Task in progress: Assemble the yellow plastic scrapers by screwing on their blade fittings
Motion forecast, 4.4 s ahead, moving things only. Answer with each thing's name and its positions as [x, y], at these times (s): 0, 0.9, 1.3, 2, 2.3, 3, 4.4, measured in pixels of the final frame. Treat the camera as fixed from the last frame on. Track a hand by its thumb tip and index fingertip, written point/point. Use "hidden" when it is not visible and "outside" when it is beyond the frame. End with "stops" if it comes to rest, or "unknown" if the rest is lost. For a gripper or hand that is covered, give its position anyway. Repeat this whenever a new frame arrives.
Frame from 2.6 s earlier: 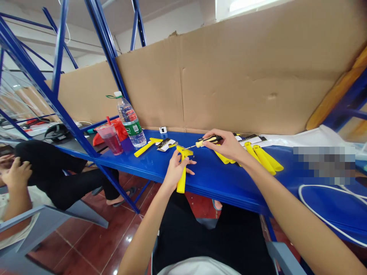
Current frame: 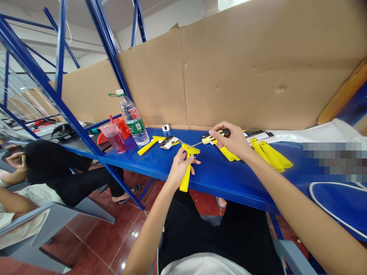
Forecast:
yellow plastic scraper: [187, 167] [187, 167] [188, 168] [188, 168] [188, 169] [187, 168] [172, 159]
left hand: [198, 154]/[192, 150] [198, 154]/[190, 149] [199, 154]/[189, 149] [199, 154]/[190, 150] [199, 154]/[190, 150] [198, 153]/[189, 149] [178, 159]/[189, 155]

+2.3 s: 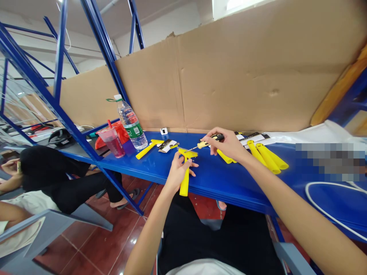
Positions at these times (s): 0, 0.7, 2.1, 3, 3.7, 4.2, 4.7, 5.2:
yellow and black screwdriver: [204, 144] [203, 143] [207, 139] [205, 145] [202, 151] [201, 151] [201, 136] [207, 133]
yellow plastic scraper: [186, 172] [185, 172] [173, 163] [174, 162] [174, 162] [174, 162] [172, 161] [155, 147]
small yellow clamp plate: hidden hidden hidden hidden [187, 155] [187, 154] [201, 166] [201, 166]
left hand: [197, 157]/[188, 153] [196, 156]/[187, 152] [177, 162]/[187, 158] [178, 161]/[184, 157] [178, 161]/[184, 156] [178, 159]/[181, 150] [177, 157]/[181, 152] [155, 145]/[153, 141]
right hand: [202, 139]/[207, 138] [202, 139]/[206, 133] [206, 134]/[211, 136] [205, 138]/[209, 136] [202, 147]/[204, 141] [201, 145]/[205, 147] [202, 137]/[205, 136] [213, 126]/[212, 133]

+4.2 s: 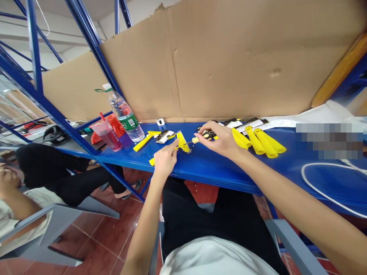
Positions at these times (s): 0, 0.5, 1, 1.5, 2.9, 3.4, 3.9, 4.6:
yellow and black screwdriver: [198, 139] [197, 124] [204, 120] [206, 123] [201, 127] [196, 142] [198, 136] [181, 116]
yellow plastic scraper: [169, 151] [167, 151] [145, 137] [144, 154] [141, 150] stops
small yellow clamp plate: [184, 144] [198, 155] [198, 155] [198, 155] [198, 155] [202, 151] [200, 141] [174, 131]
metal scraper blade: hidden [188, 146] [188, 146] [188, 146] [188, 146] [188, 146] [186, 153] [165, 129]
black and white card sleeve: [165, 136] [165, 136] [165, 136] [165, 136] [166, 121] [169, 124] stops
left hand: [175, 149]/[178, 140] [175, 147]/[178, 142] [151, 136]/[149, 133] [148, 146]/[149, 150] [162, 124]/[161, 127] [183, 142]/[184, 139] [194, 177]/[195, 161] [164, 129]/[167, 128]
right hand: [197, 134]/[201, 135] [198, 125]/[202, 124] [209, 114]/[209, 120] [201, 121]/[204, 127] [197, 129]/[203, 135] [196, 153]/[201, 148] [206, 141]/[203, 138] [176, 128]/[178, 123]

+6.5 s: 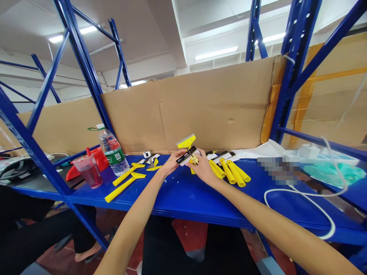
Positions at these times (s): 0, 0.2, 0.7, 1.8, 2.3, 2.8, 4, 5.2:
yellow and black screwdriver: [194, 160] [193, 160] [197, 156] [177, 157] [186, 159] [185, 163] [179, 169] [182, 169]
yellow plastic scraper: [190, 153] [190, 154] [165, 143] [140, 191] [149, 187] [145, 185] [148, 186] [152, 188]
black and white card sleeve: [186, 157] [188, 156] [184, 157] [161, 158] stops
left hand: [189, 158]/[189, 154] [191, 160]/[190, 156] [166, 139]/[168, 141] [158, 176]/[157, 173] [164, 176]/[161, 166] [162, 180]/[152, 165] [160, 182]/[157, 173] [162, 183]/[160, 174]
right hand: [186, 162]/[189, 157] [186, 160]/[191, 161] [193, 156]/[198, 159] [178, 155]/[183, 156] [191, 151]/[195, 158] [189, 154]/[194, 159] [182, 172]/[184, 169] [181, 170]/[183, 162]

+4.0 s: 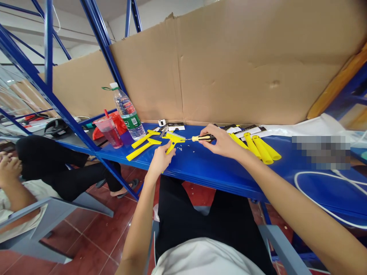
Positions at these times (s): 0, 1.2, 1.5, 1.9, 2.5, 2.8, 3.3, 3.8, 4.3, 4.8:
yellow and black screwdriver: [197, 138] [201, 138] [200, 136] [201, 137] [200, 137] [200, 137] [198, 137] [199, 137] [193, 125] [180, 125]
left hand: [175, 149]/[172, 141] [178, 150]/[175, 142] [179, 151]/[175, 142] [178, 151]/[175, 142] [178, 151]/[176, 143] [178, 150]/[176, 142] [177, 150]/[176, 142] [177, 150]/[177, 143] [177, 149]/[178, 148] [179, 151]/[179, 145]
right hand: [200, 141]/[203, 139] [200, 139]/[203, 131] [201, 134]/[206, 129] [202, 135]/[204, 130] [200, 137]/[205, 128] [199, 135]/[204, 131] [200, 137]/[203, 129] [199, 136]/[205, 128] [192, 123]/[196, 121] [180, 120]/[180, 115]

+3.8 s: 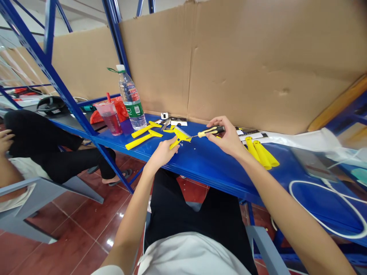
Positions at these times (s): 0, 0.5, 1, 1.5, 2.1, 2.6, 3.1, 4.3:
yellow and black screwdriver: [204, 134] [199, 122] [186, 119] [185, 118] [181, 113] [181, 113] [184, 113] [186, 117]
left hand: [179, 145]/[179, 137] [178, 143]/[179, 143] [181, 146]/[181, 139] [180, 145]/[179, 139] [182, 144]/[179, 141] [184, 143]/[180, 142] [184, 143]/[182, 141] [186, 142]/[181, 148]
right hand: [205, 133]/[211, 126] [199, 119]/[203, 117] [187, 114]/[187, 109] [186, 113]/[185, 106] [178, 111]/[177, 105] [179, 111]/[178, 105] [183, 113]/[181, 108] [184, 115]/[186, 112]

